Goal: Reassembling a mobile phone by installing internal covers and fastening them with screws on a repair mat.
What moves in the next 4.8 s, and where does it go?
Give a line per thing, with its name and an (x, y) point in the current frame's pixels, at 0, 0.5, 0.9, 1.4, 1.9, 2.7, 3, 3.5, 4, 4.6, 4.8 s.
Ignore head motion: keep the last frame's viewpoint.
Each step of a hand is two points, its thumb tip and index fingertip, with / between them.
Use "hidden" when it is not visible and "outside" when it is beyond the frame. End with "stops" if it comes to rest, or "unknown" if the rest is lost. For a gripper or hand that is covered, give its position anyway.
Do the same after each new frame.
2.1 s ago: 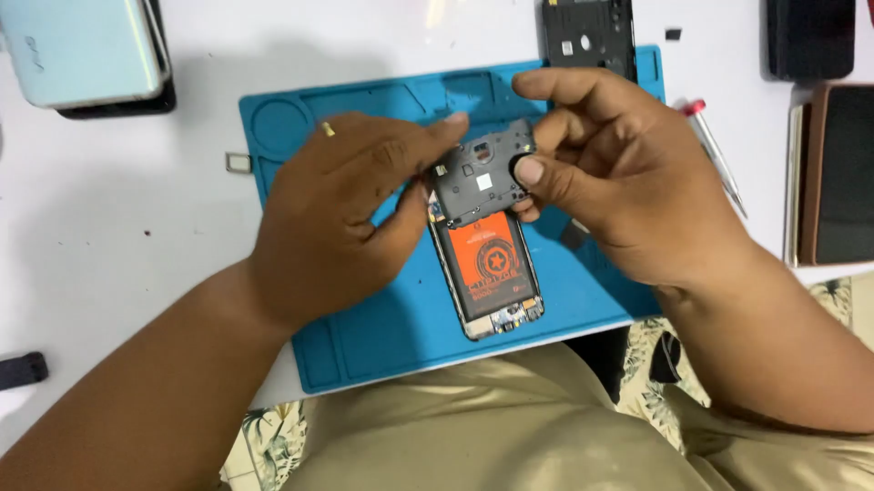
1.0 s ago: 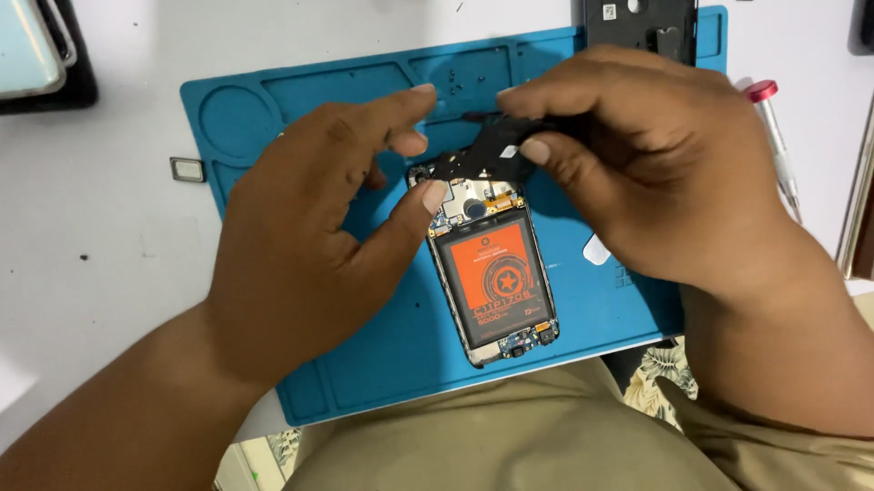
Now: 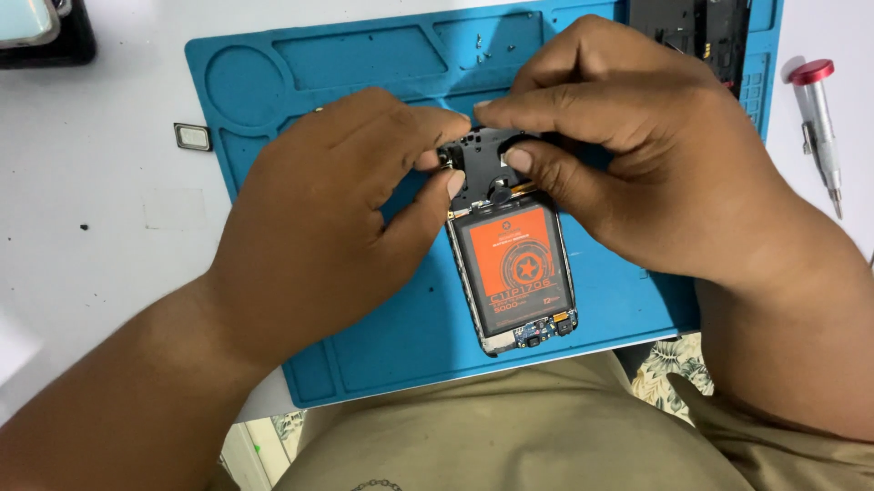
black motherboard cover with white label: (486, 164) (479, 170) (475, 170) (474, 173) (489, 165) (493, 162) (497, 162) (500, 159) (507, 151) (491, 153) (489, 159)
left hand: (449, 175)/(460, 126) (443, 193)/(445, 125) (448, 203)/(421, 154) (460, 198)/(449, 140) (462, 201)/(450, 138) (455, 200)/(479, 124) (458, 192)/(487, 123) (473, 182)/(496, 125) (468, 199)/(502, 153) (466, 199)/(507, 182) (426, 219)/(493, 170)
right hand: (506, 146)/(483, 103) (501, 155)/(479, 119) (499, 157)/(477, 130) (500, 153)/(470, 135) (544, 160)/(523, 126) (561, 146)/(526, 127) (566, 178)/(548, 141) (566, 188)/(537, 164) (592, 217)/(544, 202) (587, 196)/(540, 173) outside

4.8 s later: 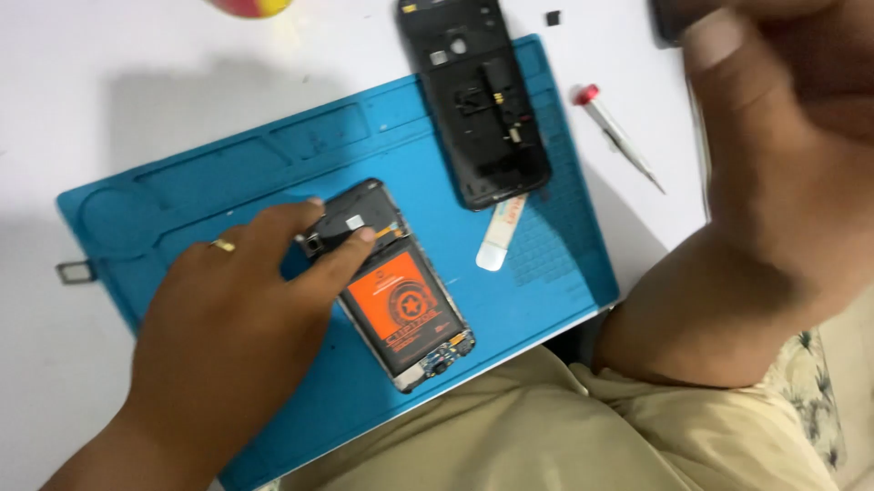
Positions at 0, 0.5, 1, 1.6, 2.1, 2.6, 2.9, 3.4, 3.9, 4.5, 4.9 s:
silver screwdriver with red cap: (617, 135) (619, 92) (591, 41) (556, 57) (567, 60) (566, 60) (561, 60) (568, 59) (506, 145) (447, 176) (439, 181)
left hand: (313, 286)/(356, 231) (346, 302)/(358, 228) (329, 285)/(357, 233) (327, 286)/(357, 233) (329, 292)/(358, 234) (332, 291)/(355, 236) (329, 291)/(355, 234) (326, 292)/(355, 234) (321, 280)/(350, 242) (300, 275)/(352, 239) (309, 274)/(352, 236)
right hand: (704, 23)/(699, 16) (619, 114)/(634, 108) (550, 48)/outside (516, 70)/outside (522, 69)/outside (527, 70)/outside (518, 63)/outside (533, 62)/outside (470, 169)/(568, 49) (425, 212)/(483, 85) (417, 213)/(462, 88)

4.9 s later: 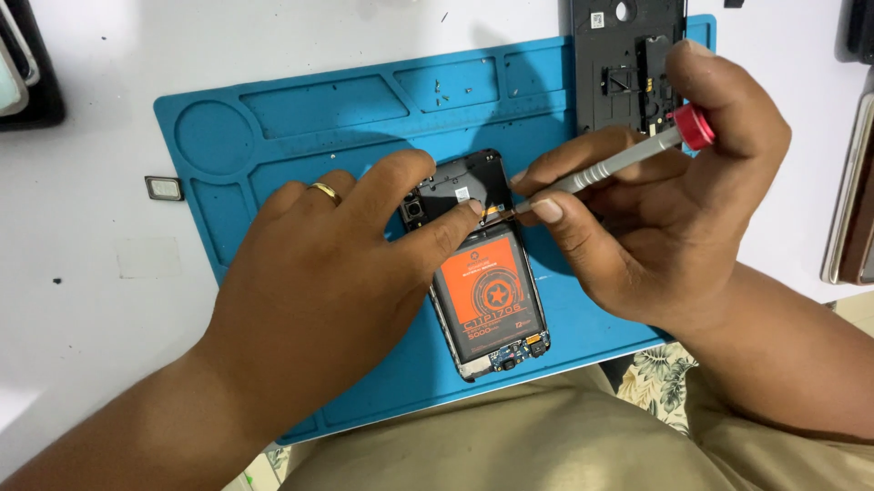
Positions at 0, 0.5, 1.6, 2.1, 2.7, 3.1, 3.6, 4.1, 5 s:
silver screwdriver with red cap: (604, 169) (607, 173) (615, 179) (556, 273) (563, 239) (520, 256) (530, 244) hidden hidden
left hand: (405, 238)/(464, 206) (411, 240)/(472, 218) (417, 256)/(472, 220) (406, 262)/(467, 221) (399, 260)/(463, 218) (405, 256)/(463, 213) (406, 255)/(467, 216) (410, 255)/(465, 222) (450, 333)/(469, 220)
right hand: (550, 198)/(687, 63) (552, 200)/(691, 71) (567, 206)/(719, 83) (521, 287)/(516, 239) (539, 255)/(568, 187) (528, 281)/(537, 265) (528, 263)/(555, 226) (541, 271)/(529, 264) unknown

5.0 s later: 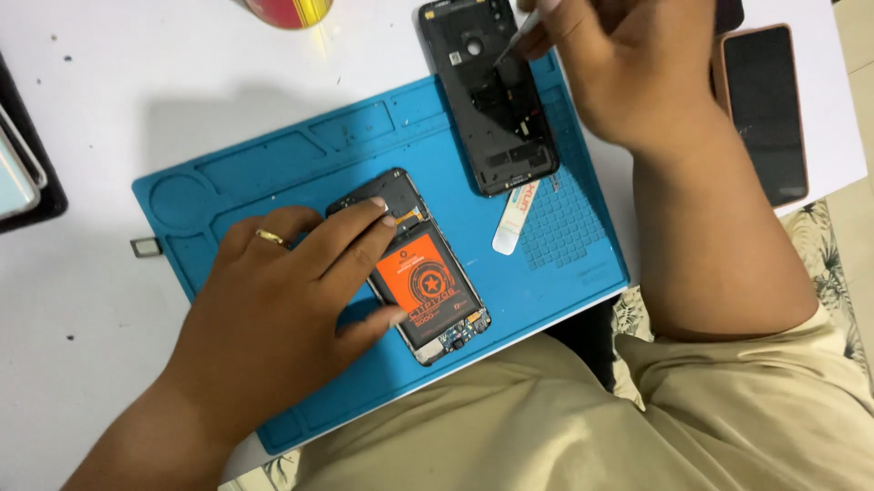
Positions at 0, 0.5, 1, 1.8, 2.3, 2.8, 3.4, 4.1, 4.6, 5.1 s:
silver screwdriver with red cap: hidden (527, 5) (543, 5) (487, 99) (442, 114) (426, 117) (428, 125) (389, 186) (389, 187) (383, 176)
left hand: (395, 317)/(385, 221) (401, 318)/(392, 215) (405, 312)/(391, 217) (372, 256)/(350, 196) (379, 261)/(344, 188) stops

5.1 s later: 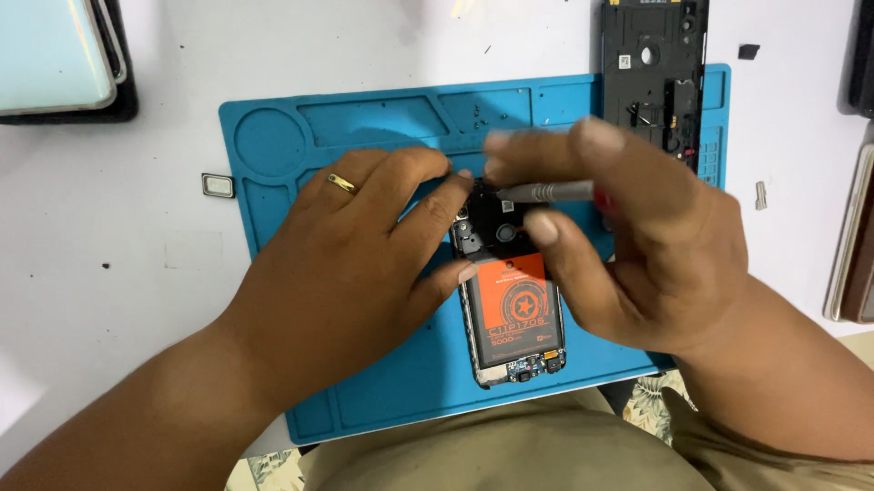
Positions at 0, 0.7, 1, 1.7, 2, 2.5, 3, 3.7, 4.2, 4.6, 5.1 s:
silver screwdriver with red cap: (553, 192) (555, 180) (532, 194) outside (791, 24) (730, 53) (727, 65) (681, 171) (667, 199) (669, 211) (666, 213)
left hand: (469, 271)/(460, 181) (468, 274)/(462, 183) (469, 270)/(462, 184) (458, 278)/(477, 191) (452, 282)/(474, 194) (455, 280)/(477, 195) (459, 280)/(474, 195) (494, 270)/(490, 235) (481, 262)/(484, 255) (480, 263)/(478, 255) (485, 265)/(477, 245)
right hand: (536, 223)/(547, 166) (532, 199)/(569, 133) (515, 209)/(550, 161) (743, 74)/outside (775, 18)/(766, 45) (679, 90)/(764, 25) (684, 87)/(753, 43) (617, 209)/(642, 171) (605, 236)/(651, 179) (601, 237)/(626, 191) (597, 238)/(573, 199)

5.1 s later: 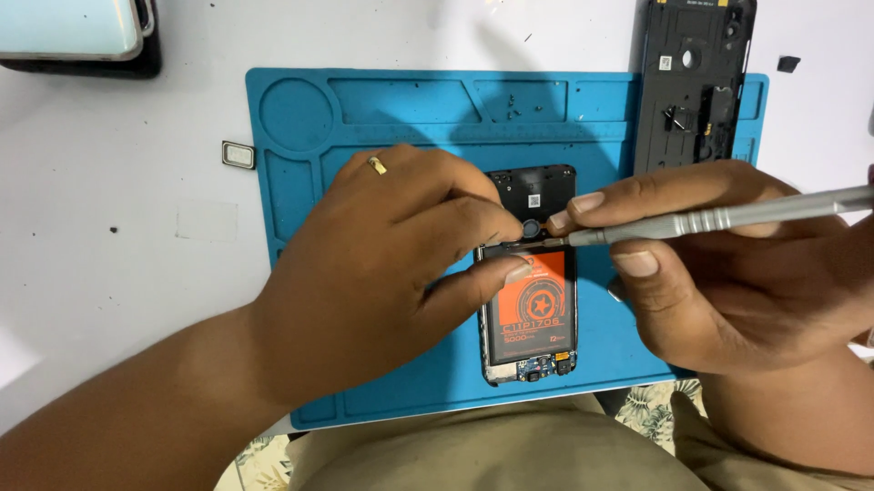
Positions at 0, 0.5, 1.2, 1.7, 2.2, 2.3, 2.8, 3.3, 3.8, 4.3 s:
silver screwdriver with red cap: (707, 221) (616, 212) (587, 227) (542, 276) (538, 275) (539, 280) (554, 281) outside (772, 87) outside
narrow black speaker cover: (717, 120) (717, 120) (717, 120) (717, 120) (717, 120) (717, 120) (717, 120) (717, 120) (722, 149) (802, 71)
left hand: (513, 261)/(507, 240) (469, 221)/(474, 179) (463, 217)/(454, 207) (466, 221)/(469, 188) (463, 224)/(466, 193) (463, 223)/(462, 198) (459, 237)/(474, 181) (456, 235)/(463, 167) (462, 233)/(470, 167) (463, 237)/(468, 167)
right hand: (632, 242)/(608, 200) (575, 244)/(745, 128) (555, 253)/(680, 175) (546, 301)/(580, 284) (541, 298)/(563, 288) (544, 304)/(540, 281) (517, 300)/(506, 304) outside (714, 196)/(742, 98) (776, 89)/(826, 48)

